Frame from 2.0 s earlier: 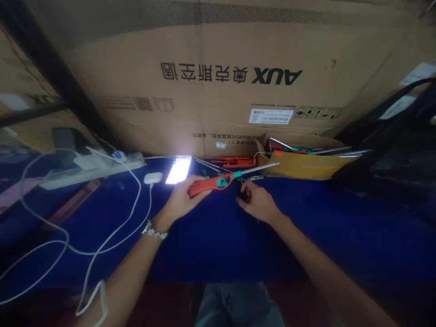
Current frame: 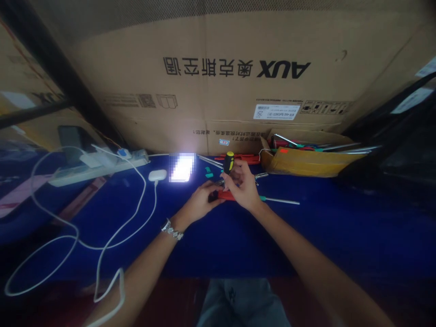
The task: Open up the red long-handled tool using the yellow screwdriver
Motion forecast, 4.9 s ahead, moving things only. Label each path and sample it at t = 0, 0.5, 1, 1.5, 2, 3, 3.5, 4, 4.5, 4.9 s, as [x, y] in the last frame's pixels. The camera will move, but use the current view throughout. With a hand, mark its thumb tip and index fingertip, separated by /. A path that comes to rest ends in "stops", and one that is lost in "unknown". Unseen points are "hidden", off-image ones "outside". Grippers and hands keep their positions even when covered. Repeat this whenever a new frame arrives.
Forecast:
red long-nozzle lighter: [236, 196] [234, 194] [234, 195] [243, 191] stops
yellow and black screwdriver: [228, 168] [228, 169] [227, 171] [235, 165] [231, 166] [236, 166] [234, 166] [235, 165] [244, 162] [240, 165]
small green collar: [263, 198] [262, 196] [266, 197] hidden hidden [271, 193] stops
left hand: [224, 200]/[226, 193] [223, 199]/[225, 192] [227, 198]/[230, 190] [233, 194]/[235, 186] [232, 193]/[235, 187] stops
right hand: [222, 176]/[229, 166] [222, 179]/[228, 169] [216, 175]/[224, 174] [225, 171]/[234, 172] [225, 173]/[221, 172] [228, 178]/[231, 183] [225, 180]/[233, 183] [229, 178]/[228, 185] [232, 173]/[233, 180] [230, 178]/[228, 167]

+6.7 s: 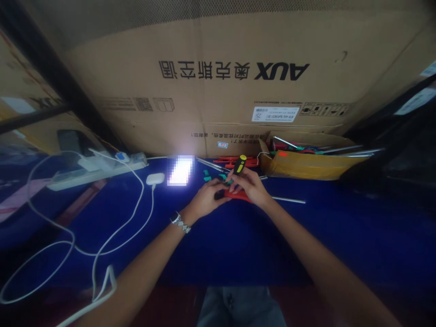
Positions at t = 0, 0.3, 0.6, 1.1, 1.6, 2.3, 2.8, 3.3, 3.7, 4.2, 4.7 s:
yellow and black screwdriver: [238, 169] [240, 169] [234, 167] [235, 168] [231, 168] [231, 167] [233, 168] [233, 168] [236, 171] [239, 166] [246, 162]
right hand: [229, 175]/[229, 176] [223, 174]/[231, 174] [225, 177]/[226, 178] [224, 183]/[231, 186] [224, 184]/[230, 184] [223, 182]/[228, 183] [223, 183]/[227, 185] [223, 185]/[226, 186] [225, 185]/[228, 191] [227, 178]/[226, 186] [233, 173]/[229, 178]

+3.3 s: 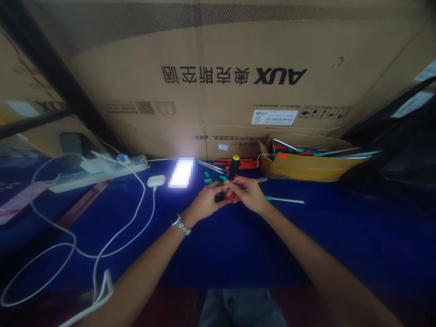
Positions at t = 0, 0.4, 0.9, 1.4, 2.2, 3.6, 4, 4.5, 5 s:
red long-nozzle lighter: [238, 198] [239, 198] [240, 198] [242, 197] [246, 197] [228, 179] [229, 178] [228, 180] [229, 182]
yellow and black screwdriver: [234, 170] [236, 173] [239, 168] [246, 164] [244, 171] [254, 187] [254, 183] [245, 182] [245, 182]
small green collar: [268, 198] [267, 197] [268, 198] [269, 198] hidden [235, 175] [237, 167] [226, 163] [227, 166]
left hand: [231, 201]/[230, 194] [230, 201]/[229, 195] [230, 201]/[230, 195] [230, 194]/[230, 193] [225, 188]/[227, 186] [219, 191]/[218, 181] [227, 188]/[227, 184] [234, 188]/[230, 188] [234, 199]/[231, 190]
right hand: [224, 187]/[227, 188] [225, 186]/[228, 193] [228, 180]/[227, 188] [233, 175]/[229, 180] [243, 182]/[244, 192] [249, 191]/[253, 199] [246, 186]/[252, 194] [235, 183]/[234, 185] [227, 186]/[224, 185]

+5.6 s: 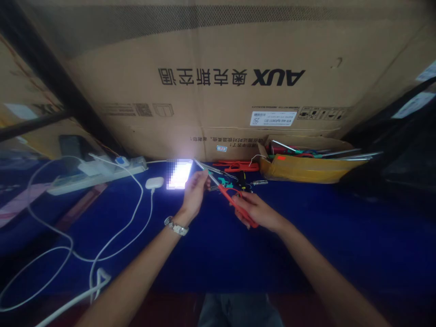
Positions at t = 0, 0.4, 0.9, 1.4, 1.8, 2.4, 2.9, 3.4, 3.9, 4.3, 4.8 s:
red long-nozzle lighter: [233, 203] [244, 202] [235, 202] [238, 208] [243, 212] [241, 208] [243, 209] [254, 204] [249, 200] [247, 200] [236, 201]
small green collar: [206, 172] [197, 166] [193, 168] [199, 167] [203, 172] [199, 171] hidden hidden hidden hidden [211, 176]
left hand: [212, 172]/[211, 181] [200, 165]/[200, 175] [192, 162]/[192, 176] [198, 162]/[199, 174] [201, 161]/[204, 173] [197, 160]/[200, 174] [204, 165]/[205, 175] [181, 153]/[180, 167] [216, 177]/[218, 170] [214, 176]/[218, 173] [227, 179]/[232, 182]
right hand: [229, 196]/[235, 205] [240, 196]/[244, 207] [233, 200]/[237, 206] [236, 205]/[238, 209] [231, 207]/[228, 215] [231, 203]/[231, 214] [234, 203]/[233, 214] [246, 199]/[241, 211] [241, 190]/[234, 197] [239, 191]/[233, 197] [224, 197]/[225, 197]

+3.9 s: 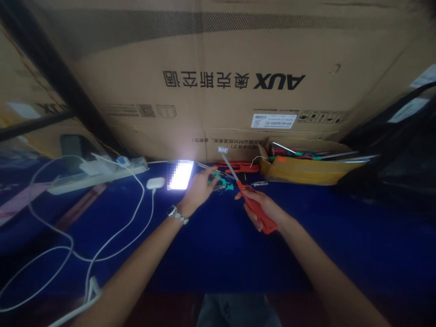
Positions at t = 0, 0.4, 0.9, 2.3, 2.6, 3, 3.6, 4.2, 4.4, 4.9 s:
red long-nozzle lighter: [250, 200] [248, 200] [237, 200] [229, 188] [229, 190] [233, 191] [235, 188] [235, 188] [233, 191] [232, 191]
red handle cover half: hidden hidden hidden hidden hidden [229, 200] [226, 201] [220, 222] [219, 219] [218, 217]
left hand: [218, 177]/[219, 170] [215, 176]/[219, 174] [229, 179]/[234, 182] [225, 182]/[225, 175] [224, 181]/[224, 176] [223, 181]/[222, 177] [216, 171]/[218, 175] [225, 178]/[225, 182] [222, 173]/[224, 179] [221, 173]/[219, 177]
right hand: [243, 190]/[236, 197] [240, 191]/[235, 197] [226, 197]/[226, 197] [225, 194]/[226, 185] [228, 190]/[226, 184] [233, 184]/[227, 185] [237, 183]/[230, 186] [234, 183]/[229, 187] [229, 200]/[229, 195] [230, 201]/[236, 200]

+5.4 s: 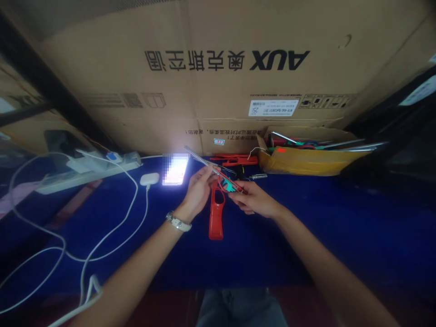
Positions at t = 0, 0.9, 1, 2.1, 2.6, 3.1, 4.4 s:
red handle cover half: [217, 217] [214, 226] stops
left hand: [214, 165]/[216, 170] [214, 165]/[214, 171] [214, 164]/[214, 170] [211, 163]/[211, 168] [207, 163]/[208, 171] [208, 163]/[209, 170] [201, 156]/[202, 163]
right hand: [226, 197]/[233, 195] [225, 197]/[231, 195] [226, 196]/[231, 195] [227, 196]/[229, 194] [234, 193]/[227, 185] [233, 192]/[227, 187] [228, 183]/[224, 182]

